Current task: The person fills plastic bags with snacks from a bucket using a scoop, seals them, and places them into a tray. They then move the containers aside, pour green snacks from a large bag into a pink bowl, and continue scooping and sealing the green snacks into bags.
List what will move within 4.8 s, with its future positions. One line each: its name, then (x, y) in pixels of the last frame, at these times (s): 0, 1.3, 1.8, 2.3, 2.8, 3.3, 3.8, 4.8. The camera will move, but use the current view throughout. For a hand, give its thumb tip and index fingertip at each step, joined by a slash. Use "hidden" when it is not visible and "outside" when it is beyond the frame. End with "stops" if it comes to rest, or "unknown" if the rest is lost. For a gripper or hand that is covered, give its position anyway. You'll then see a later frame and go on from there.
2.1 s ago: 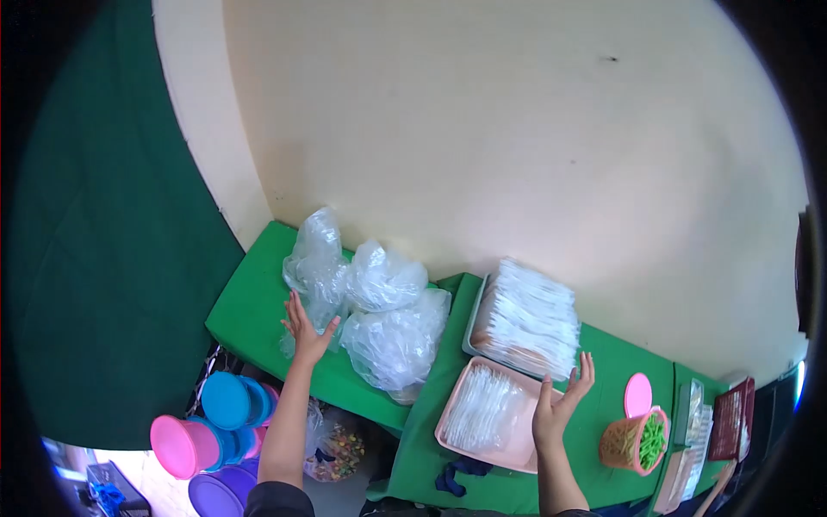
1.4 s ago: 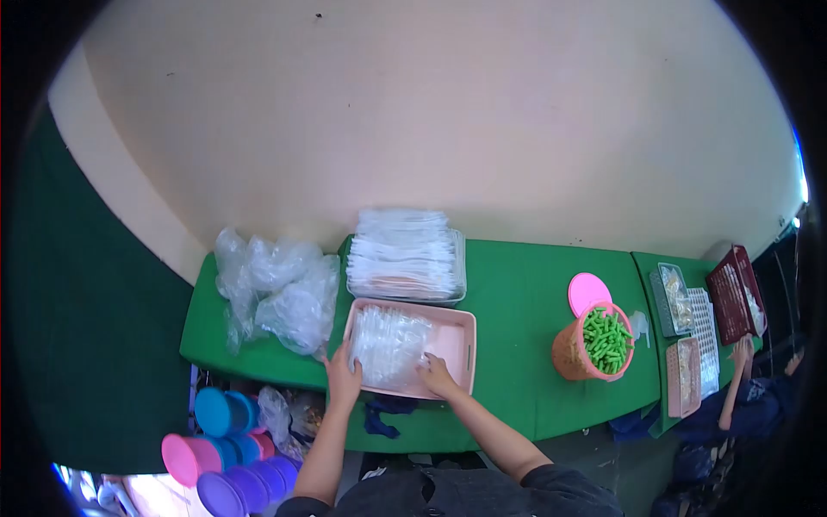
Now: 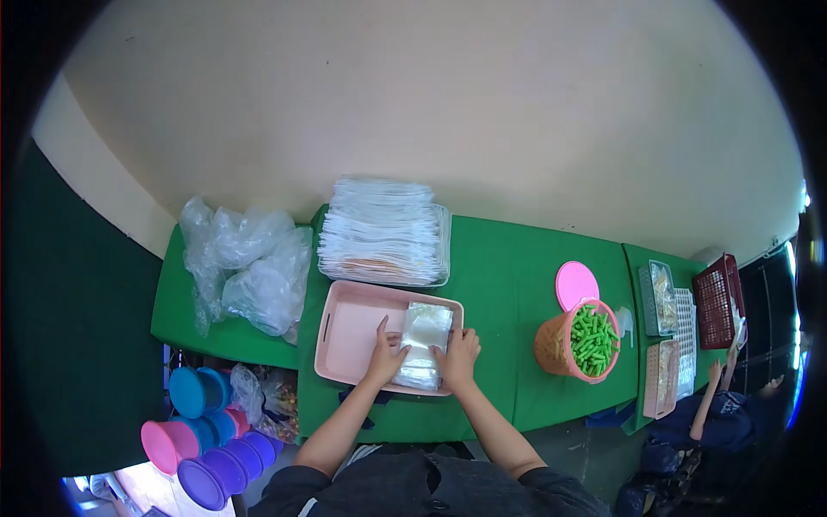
clear zip bag: hidden (605, 343) (619, 378) (620, 387) (635, 403) (614, 409) (638, 406) (613, 389)
left hand: (410, 349)/(387, 320) (588, 373)/(563, 370) (609, 396)/(627, 367) (624, 401)/(635, 383) (642, 399)/(645, 390) (645, 412)/(643, 406) (638, 422)/(615, 416) (613, 376)/(608, 369)
right hand: (437, 348)/(454, 329) (621, 356)/(615, 352) (624, 391)/(631, 389) (625, 400)/(629, 395) (652, 361)/(638, 354) (607, 365)/(600, 379) (621, 367)/(613, 375) (652, 322)/(651, 318)

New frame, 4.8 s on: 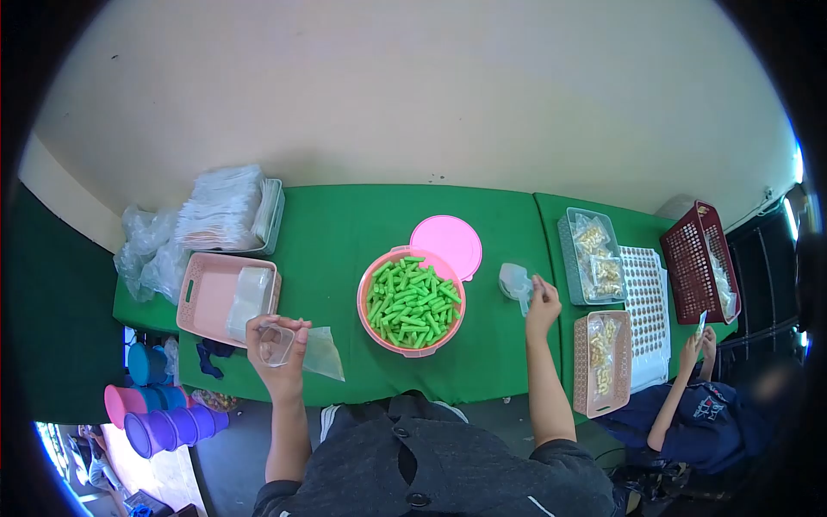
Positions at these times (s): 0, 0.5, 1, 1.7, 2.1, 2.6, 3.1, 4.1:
clear zip bag: (302, 349) (320, 351) (337, 325) (337, 353) (331, 350) (323, 346) (331, 334) (354, 335)
clear plastic scoop: (516, 280) (478, 324) (461, 353) (471, 304) (447, 301) (436, 305) (431, 305) (429, 314)
pink bucket of green snacks: (411, 302) (411, 302) (411, 301) (402, 318) stops
left hand: (303, 330)/(277, 316) (341, 340)/(315, 318) (358, 314)/(341, 299) (359, 342)/(345, 330) (355, 345)/(339, 326) (346, 343)/(327, 320) (354, 340)/(331, 313) (412, 336)/(400, 299)
right hand: (535, 281)/(538, 276) (536, 313)/(531, 291) (526, 330)/(519, 290) (498, 295)/(495, 282) (470, 292)/(465, 290) (449, 298)/(446, 293) (470, 298)/(464, 296) (460, 299)/(460, 285)

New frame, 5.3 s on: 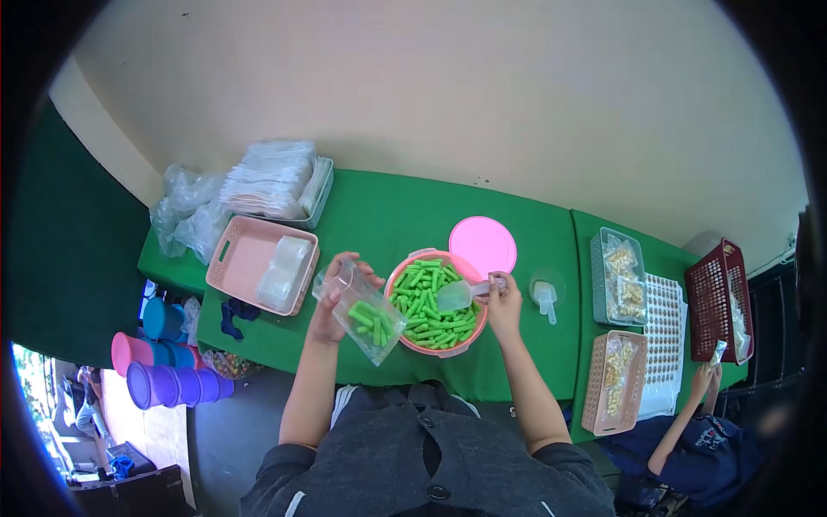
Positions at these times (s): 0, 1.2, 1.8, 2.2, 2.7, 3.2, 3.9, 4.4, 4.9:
clear zip bag: (360, 311) (359, 307) (361, 303) (414, 309) (413, 315) (362, 316) (362, 315) (363, 313) (413, 318)
clear plastic scoop: (465, 293) (450, 298) (466, 283) (472, 293) (493, 289) (476, 310) (466, 321) (471, 309) (472, 325)
left hand: (336, 295)/(355, 254) (366, 290)/(357, 257) (391, 312)/(373, 272) (435, 327)/(428, 282) (435, 335)/(421, 290) (324, 295)/(348, 251) (345, 294)/(350, 254) (382, 309)/(369, 262) (436, 333)/(417, 294)
right hand: (492, 278)/(490, 276) (474, 284)/(471, 282) (507, 267)/(497, 265) (521, 270)/(511, 258) (538, 276)/(542, 256) (504, 298)/(501, 293) (483, 305)/(481, 304) (510, 293)/(500, 292) (507, 337)/(519, 317)

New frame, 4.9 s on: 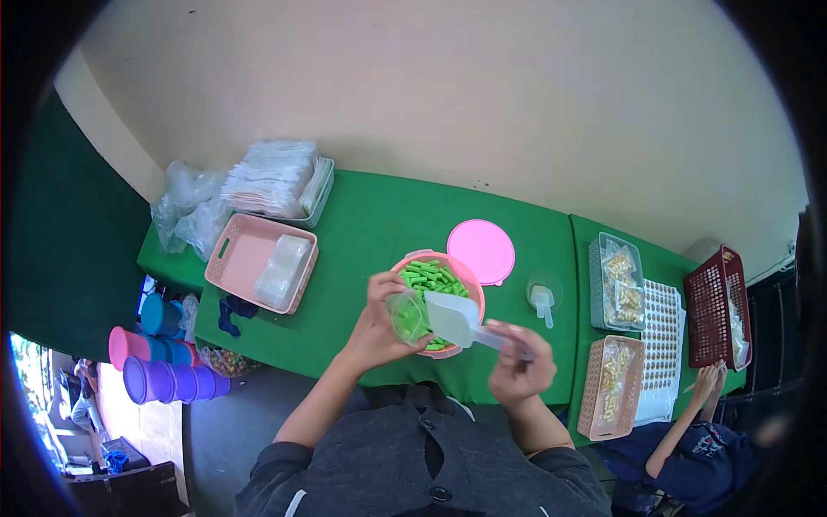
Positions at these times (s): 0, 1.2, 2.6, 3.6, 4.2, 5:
clear zip bag: (408, 317) (434, 330) (489, 374) (508, 386) (606, 386) (613, 356)
bunch of bagged yellow snacks: (614, 380) (614, 380) (614, 380) (614, 371) (613, 360) (643, 278)
left hand: (431, 332)/(412, 293) (427, 319)/(430, 313) (477, 362)/(479, 357) (510, 359)/(512, 348) (606, 372)/(610, 365) (614, 342)/(614, 337)
right hand: (501, 336)/(513, 316) (449, 324)/(446, 321) (501, 375)/(498, 365) (605, 405)/(622, 400) (606, 373)/(632, 363) (636, 291)/(658, 275)

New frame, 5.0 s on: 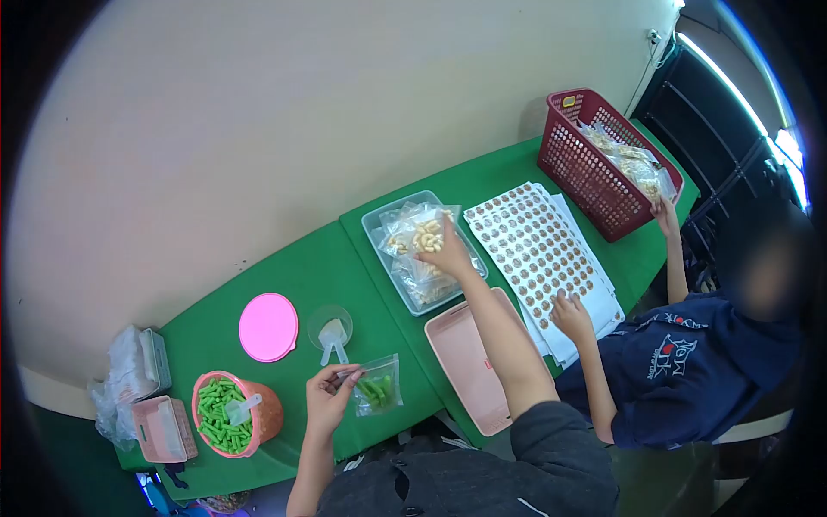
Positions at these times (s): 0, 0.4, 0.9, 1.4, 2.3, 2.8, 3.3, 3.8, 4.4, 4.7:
clear zip bag: (375, 386) (365, 380) (399, 338) (363, 355) (349, 395) (317, 343) (394, 238) (382, 260) (382, 260) hidden
pink perforated tray: (481, 364) (481, 364) (488, 368) (451, 378) (417, 229) (418, 249) stops
clear tub of snack packets: (421, 253) (421, 253) (423, 253) (421, 253) (490, 349) stops
left hand: (357, 375)/(358, 367) (346, 363)/(348, 361) (413, 305)/(399, 308) (418, 318)/(406, 315) (377, 343)/(372, 365) (271, 292)/(283, 318) (261, 310)/(271, 290) (222, 455)/(222, 436) (170, 456)/(159, 450) (185, 449)/(172, 437)
right hand: (416, 259)/(444, 213) (423, 288)/(445, 262) (454, 397)/(453, 389) (454, 439)/(453, 428) (375, 248)/(373, 240) (332, 299)/(330, 279) (402, 267)/(404, 247) (392, 255)/(389, 244) (142, 398)/(127, 385) (153, 430)/(143, 426)

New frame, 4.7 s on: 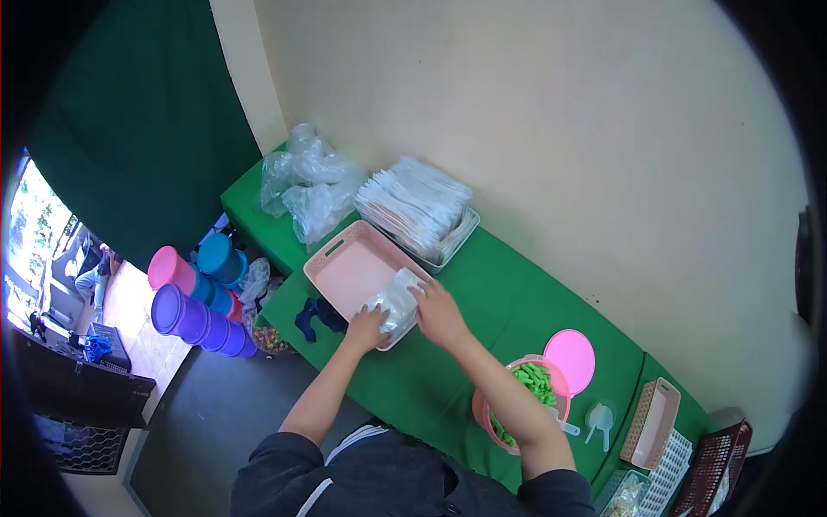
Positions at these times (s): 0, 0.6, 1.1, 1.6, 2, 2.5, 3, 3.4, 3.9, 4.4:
clear zip bag: hidden hidden (415, 295) (404, 311) (425, 344) (416, 364) (366, 255) (364, 275) stops
clear zip bag: hidden hidden hidden hidden hidden hidden hidden (396, 293) (445, 299) (441, 329)
left hand: (388, 337)/(387, 311) (369, 327)/(376, 315) (399, 326)/(405, 314) (383, 311)/(374, 280) (394, 354)/(359, 263) (419, 374)/(431, 341) (382, 265)/(368, 221) (390, 252)/(367, 221) (440, 294)/(441, 281) (440, 348)/(440, 333)
right hand: (418, 310)/(410, 290) (421, 317)/(433, 284) (419, 342)/(413, 340) (436, 350)/(436, 354) (456, 347)/(468, 358) (429, 357)/(439, 361) (388, 317)/(383, 305) (418, 305)/(418, 301) (510, 318)/(503, 313) (455, 358)/(461, 357)

